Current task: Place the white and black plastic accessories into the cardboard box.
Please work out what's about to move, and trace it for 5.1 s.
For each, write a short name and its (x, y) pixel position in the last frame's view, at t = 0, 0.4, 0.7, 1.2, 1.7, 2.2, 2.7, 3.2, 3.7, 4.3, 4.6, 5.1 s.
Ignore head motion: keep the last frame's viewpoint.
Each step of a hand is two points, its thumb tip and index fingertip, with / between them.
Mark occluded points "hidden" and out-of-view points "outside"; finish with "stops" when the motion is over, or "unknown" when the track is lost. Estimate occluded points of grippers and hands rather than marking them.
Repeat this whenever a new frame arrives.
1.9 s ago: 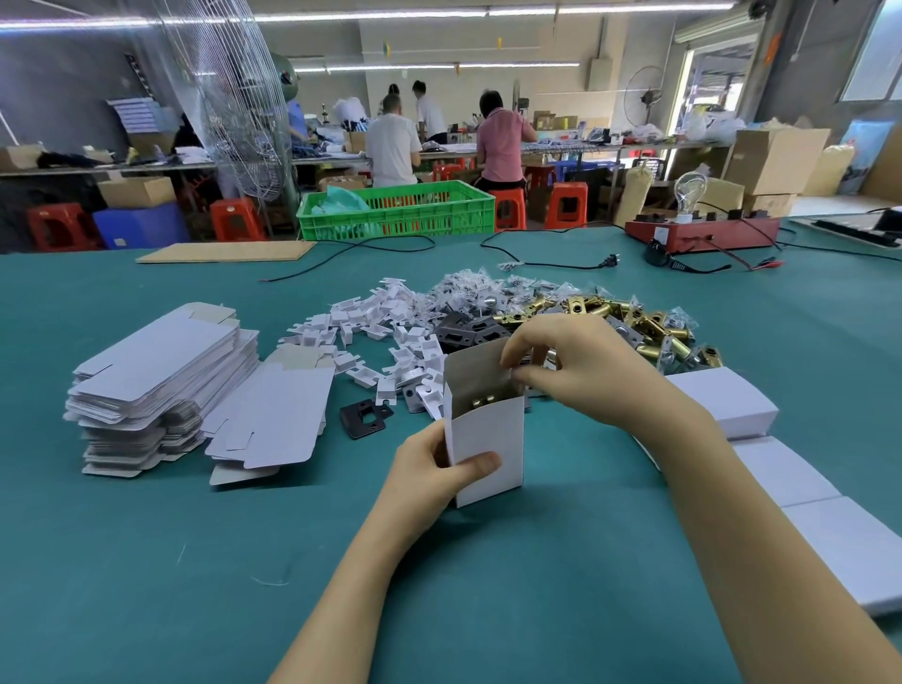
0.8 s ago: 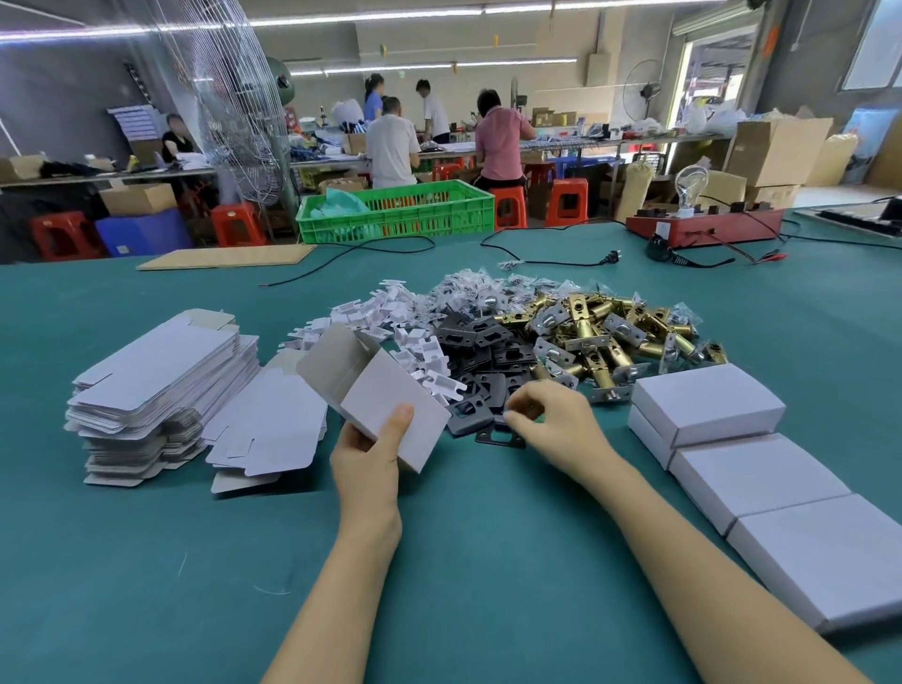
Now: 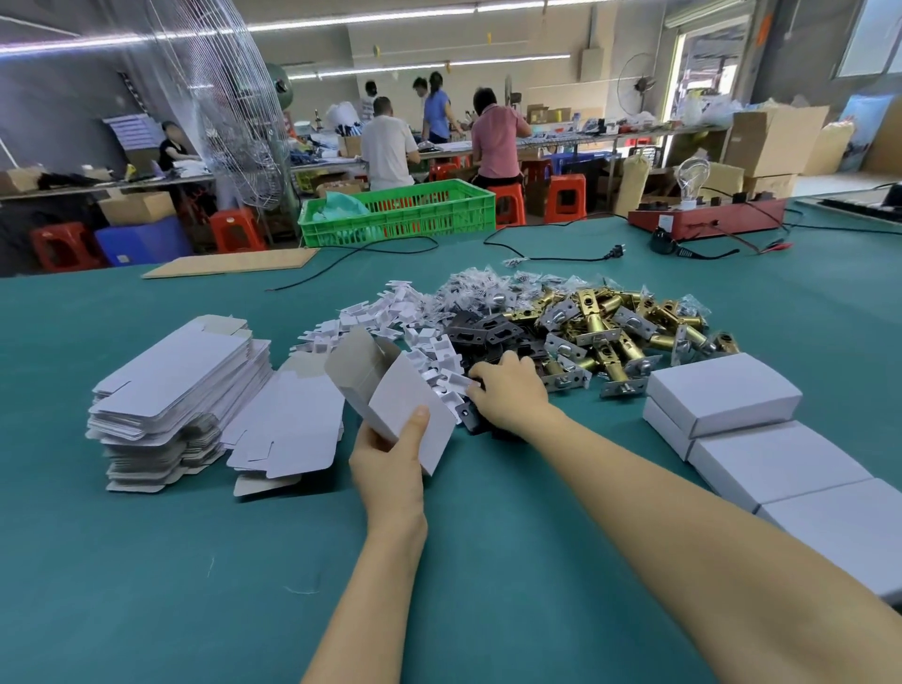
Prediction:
white cardboard box: (399, 403) (437, 398) (500, 413) (506, 419) (504, 419) (454, 402) (431, 402) (438, 403) (440, 403) (452, 406) (476, 409) (477, 409)
white plastic accessory: (465, 385) (474, 355) (566, 334) (528, 378) (521, 397) hidden hidden hidden hidden hidden hidden hidden
black strike plate: (537, 430) (537, 430) (537, 430) (537, 430) (537, 430) (537, 430) (537, 430) (527, 431) (525, 437) (574, 373) (600, 320) (628, 322)
left hand: (419, 407)/(403, 402) (462, 413)/(447, 405) (514, 449)/(507, 420) (528, 452)/(517, 410) (521, 452)/(514, 414) (479, 423)/(467, 411) (457, 414)/(440, 402) (465, 417)/(449, 406) (466, 418)/(452, 404) (474, 423)/(462, 408) (500, 435)/(484, 410) (497, 436)/(484, 412)
right hand: (470, 378)/(473, 372) (482, 358)/(491, 360) (584, 331)/(579, 321) (538, 359)/(524, 360) (528, 370)/(508, 372) (547, 348)/(545, 351) (535, 401)/(529, 404) (526, 415)/(531, 429) (519, 424)/(526, 436) (543, 392)/(537, 376) (590, 331)/(572, 330) (585, 338)/(591, 331)

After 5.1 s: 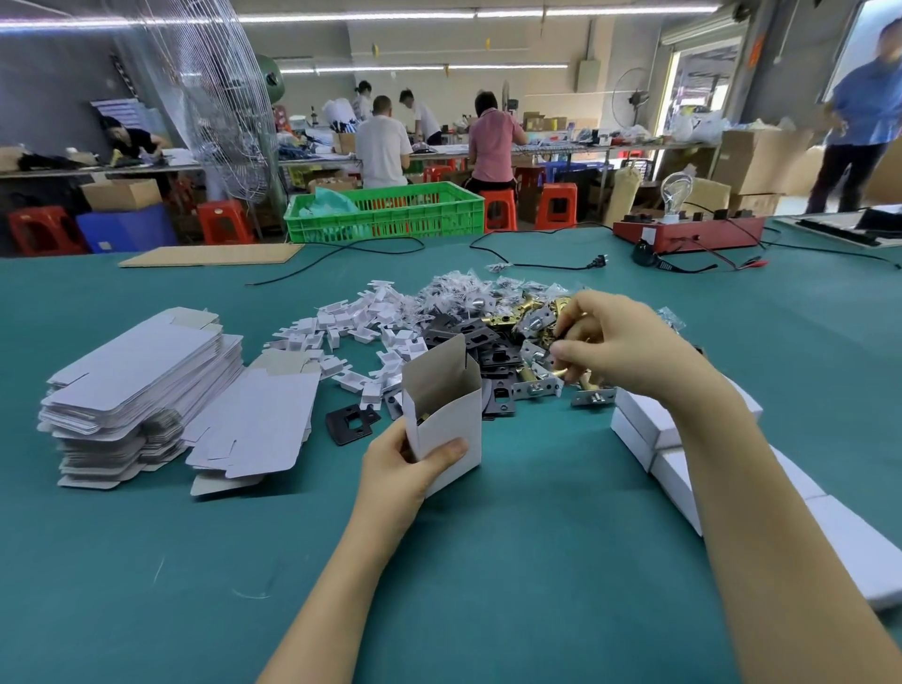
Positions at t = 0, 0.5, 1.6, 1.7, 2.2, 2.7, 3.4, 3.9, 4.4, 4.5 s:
white cardboard box: (444, 415) (457, 427) (424, 409) (443, 409) (446, 422) (393, 406) (434, 407) (440, 411) (429, 419) (439, 423)
black strike plate: (567, 336) hidden hidden hidden (454, 399) hidden hidden hidden hidden hidden
small clear bag of screws: hidden hidden hidden hidden hidden hidden hidden hidden (532, 281) (536, 300)
left hand: (463, 443)/(450, 417) (472, 450)/(464, 413) (448, 435)/(436, 418) (458, 440)/(444, 416) (464, 445)/(455, 414) (418, 420)/(400, 405) (449, 438)/(432, 429) (457, 446)/(447, 395) (453, 436)/(438, 411) (469, 450)/(455, 414)
right hand: (554, 347)/(559, 340) (461, 374)/(467, 367) (531, 332)/(530, 339) (539, 336)/(538, 343) (470, 377)/(460, 386) (503, 319)/(498, 330) (505, 305)/(501, 299) (514, 315)/(509, 322) (537, 289)/(546, 262) (536, 304)/(548, 272)

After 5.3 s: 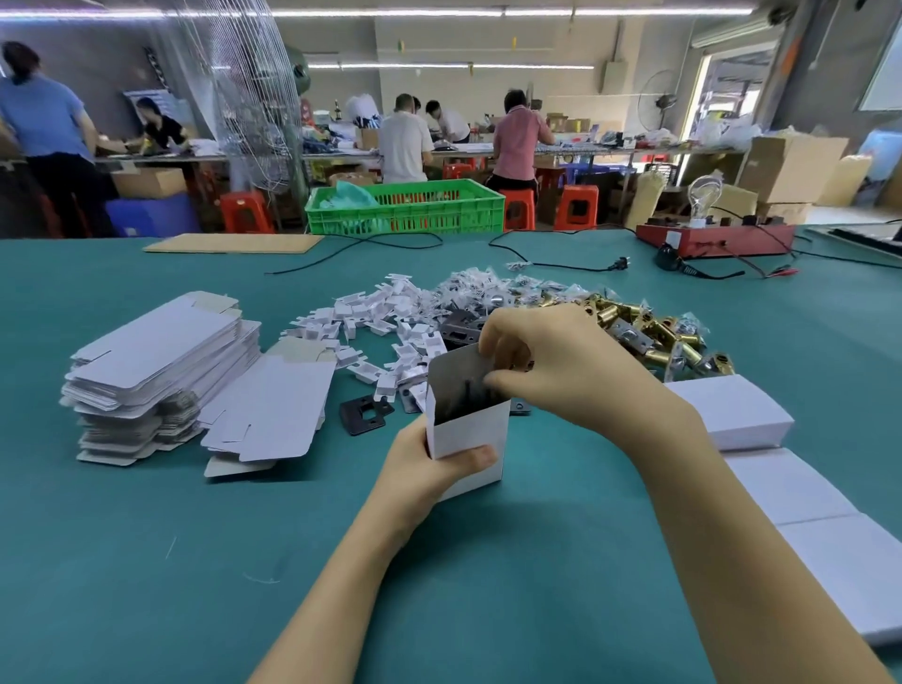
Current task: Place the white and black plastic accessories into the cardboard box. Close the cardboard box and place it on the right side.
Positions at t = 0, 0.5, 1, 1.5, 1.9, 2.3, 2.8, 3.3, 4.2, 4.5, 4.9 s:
small clear bag of screws: (472, 394) (458, 395) (468, 380) (460, 388) (486, 397) (490, 401) (487, 400) hidden hidden hidden hidden
left hand: (491, 454)/(487, 414) (490, 453)/(484, 414) (489, 452)/(483, 414) (483, 432)/(472, 402) (495, 421)/(475, 381) (458, 393)/(479, 385) (457, 395)/(486, 372) (450, 385)/(467, 369) (453, 391)/(464, 371) (451, 392)/(461, 368) (452, 399)/(466, 384)
right hand: (489, 371)/(482, 354) (491, 371)/(476, 367) (487, 343)/(482, 348) (511, 331)/(489, 368) (512, 390)/(460, 401) (518, 382)/(457, 393) (506, 382)/(460, 384) (493, 393)/(488, 370) (499, 381)/(481, 373) (491, 388)/(484, 375) (496, 394)/(488, 385)

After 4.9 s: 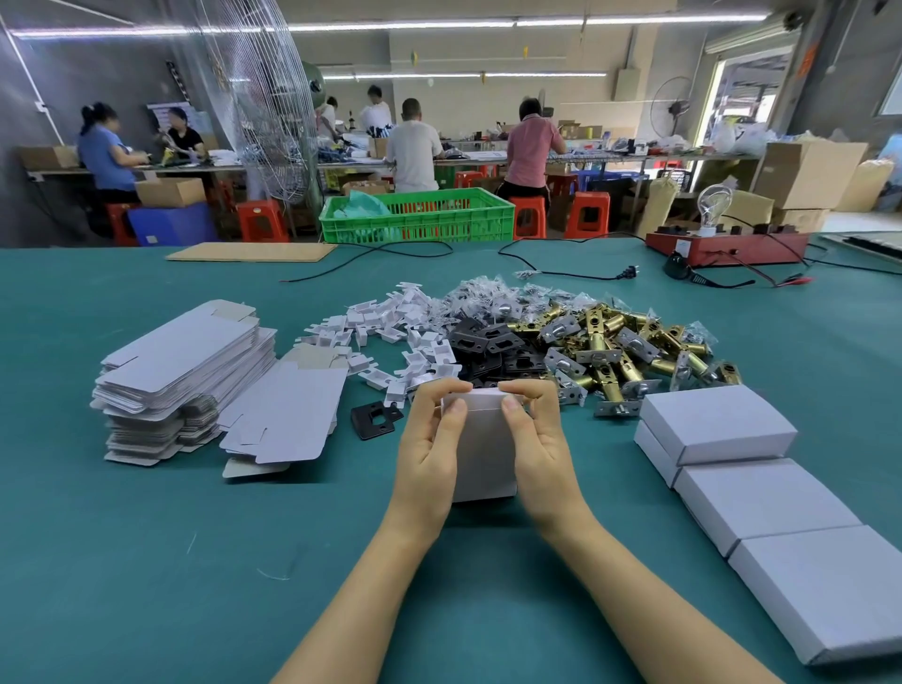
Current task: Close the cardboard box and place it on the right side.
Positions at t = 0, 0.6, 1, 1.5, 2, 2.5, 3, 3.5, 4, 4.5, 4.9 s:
white cardboard box: (482, 447) (483, 447) (485, 447) (480, 447) (483, 450) (499, 429) (503, 463) (792, 468) (775, 479) stops
left hand: (460, 405)/(474, 392) (456, 402)/(472, 393) (452, 396)/(470, 400) (457, 398)/(474, 406) (457, 411)/(476, 409) (485, 421)/(470, 392) (477, 433)/(494, 435) (485, 418)/(504, 435) (493, 427)/(507, 437) (491, 431)/(504, 441) (480, 433)/(493, 441)
right hand: (503, 402)/(495, 392) (507, 403)/(498, 397) (512, 404)/(498, 398) (510, 402)/(497, 399) (507, 404)/(502, 407) (517, 397)/(528, 386) (476, 492)/(485, 393) (725, 463)/(750, 390) (702, 472)/(757, 389) (696, 399)/(759, 374) (512, 431)/(531, 461)

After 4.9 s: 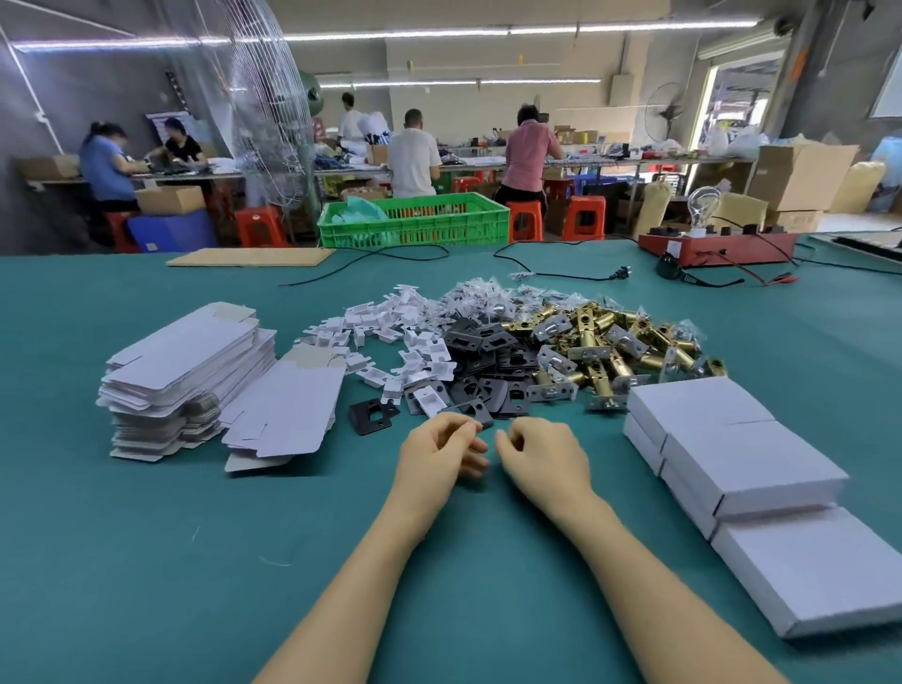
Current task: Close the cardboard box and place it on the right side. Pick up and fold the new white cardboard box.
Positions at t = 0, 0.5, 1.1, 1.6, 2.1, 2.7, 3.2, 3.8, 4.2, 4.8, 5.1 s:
white cardboard box blank: (289, 401) (289, 394) (392, 400) (482, 405) (476, 402) (471, 398) (472, 388) (458, 394) (484, 396) (462, 378) (460, 373)
left hand: (469, 427)/(481, 434) (333, 437)/(299, 405) (388, 409)/(389, 395) (434, 433)/(435, 405) (456, 435)/(449, 391) (453, 443)/(454, 389) (466, 431)/(458, 390) (452, 422)/(450, 410) (472, 432)/(474, 409) (467, 395)/(455, 371) (465, 396)/(436, 388)
right hand: (501, 425)/(518, 454) (511, 417)/(523, 449) (502, 415)/(515, 447) (479, 427)/(511, 388) (470, 458)/(495, 370) (482, 442)/(500, 377) (490, 444)/(511, 366) (474, 456)/(477, 380) (500, 393)/(492, 386) (484, 388)/(480, 364) (484, 373)/(486, 352)

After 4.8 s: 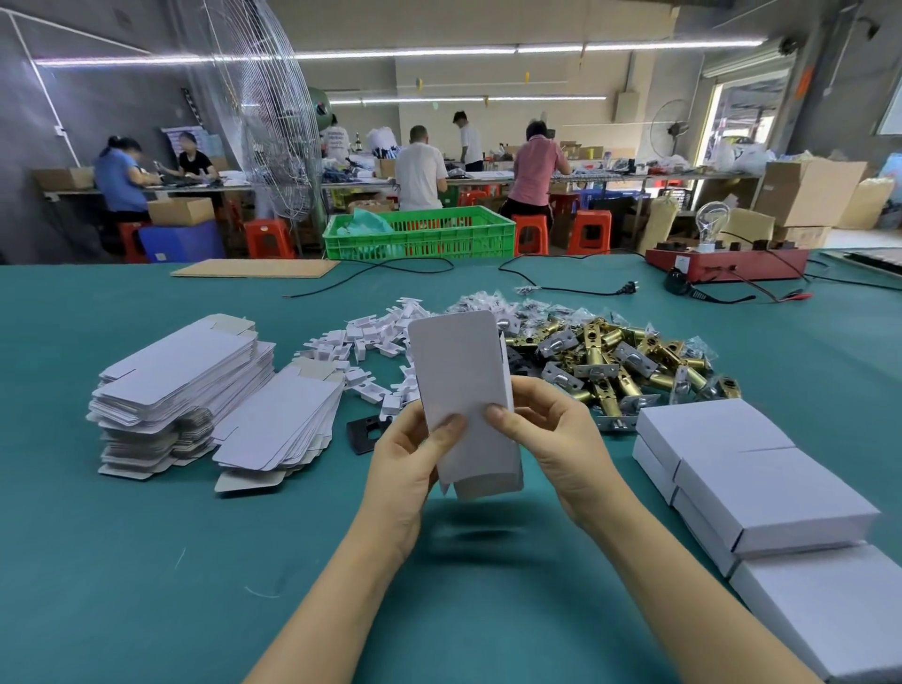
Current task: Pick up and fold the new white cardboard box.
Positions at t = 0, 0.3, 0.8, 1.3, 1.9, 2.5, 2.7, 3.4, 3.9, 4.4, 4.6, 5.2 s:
white cardboard box blank: (467, 399) (464, 393) (517, 396) (499, 414) (499, 415) (480, 428) (482, 428) (479, 442) (479, 445) (483, 450) stops
left hand: (472, 417)/(459, 391) (469, 417)/(439, 408) (502, 445)/(475, 388) (479, 430)/(467, 392) (462, 384)/(480, 358) (451, 377)/(484, 363) (450, 381)/(476, 358) (447, 378)/(470, 368) (458, 371)/(473, 372) (463, 370)/(469, 346) (466, 367)/(483, 348) (470, 378)/(491, 369)
right hand: (489, 410)/(486, 384) (490, 394)/(492, 371) (490, 397)/(512, 434) (536, 369)/(501, 365) (546, 374)/(503, 360) (523, 374)/(469, 374) (523, 374)/(461, 379) (513, 366)/(493, 365) (513, 371)/(484, 372) (509, 373)/(491, 359) (512, 370)/(494, 356) (517, 375)/(503, 372)

